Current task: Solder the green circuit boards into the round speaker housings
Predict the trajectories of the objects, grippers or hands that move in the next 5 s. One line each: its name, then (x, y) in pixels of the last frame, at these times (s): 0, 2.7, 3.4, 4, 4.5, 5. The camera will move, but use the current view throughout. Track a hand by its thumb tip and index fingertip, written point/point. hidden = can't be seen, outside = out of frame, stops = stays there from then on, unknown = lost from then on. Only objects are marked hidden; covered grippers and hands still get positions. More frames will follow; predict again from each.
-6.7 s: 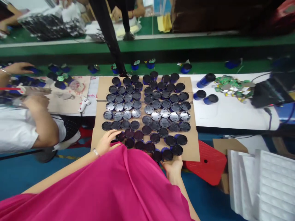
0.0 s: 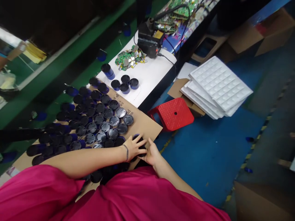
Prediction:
round blue speaker housing: (137, 139) (138, 69) stops
round blue speaker housing: (142, 149) hidden (148, 72) stops
round blue speaker housing: hidden hidden (118, 156) (122, 152) (142, 102) (131, 91)
round blue speaker housing: hidden hidden (122, 168) (126, 164) (131, 97) (127, 95)
left hand: (130, 161)/(148, 152) (157, 72)/(156, 67) (118, 174)/(123, 157) (124, 177)/(128, 160) (144, 108)/(138, 101) (134, 98)/(127, 86)

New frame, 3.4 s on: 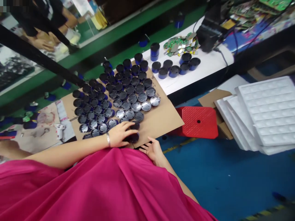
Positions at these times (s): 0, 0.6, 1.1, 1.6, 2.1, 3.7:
round blue speaker housing: (134, 128) (136, 127) (173, 91) (169, 77) stops
round blue speaker housing: (132, 138) (135, 139) (166, 82) (163, 78) (160, 75) (160, 75)
left hand: (128, 141)/(137, 130) (130, 147)/(138, 136) (175, 97)/(171, 88) (170, 84)/(167, 70) (119, 144)/(129, 142) (122, 146)/(130, 150)

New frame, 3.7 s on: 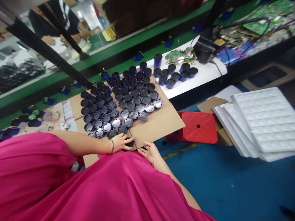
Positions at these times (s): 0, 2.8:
left hand: (125, 146)/(133, 151) (129, 136)/(126, 125)

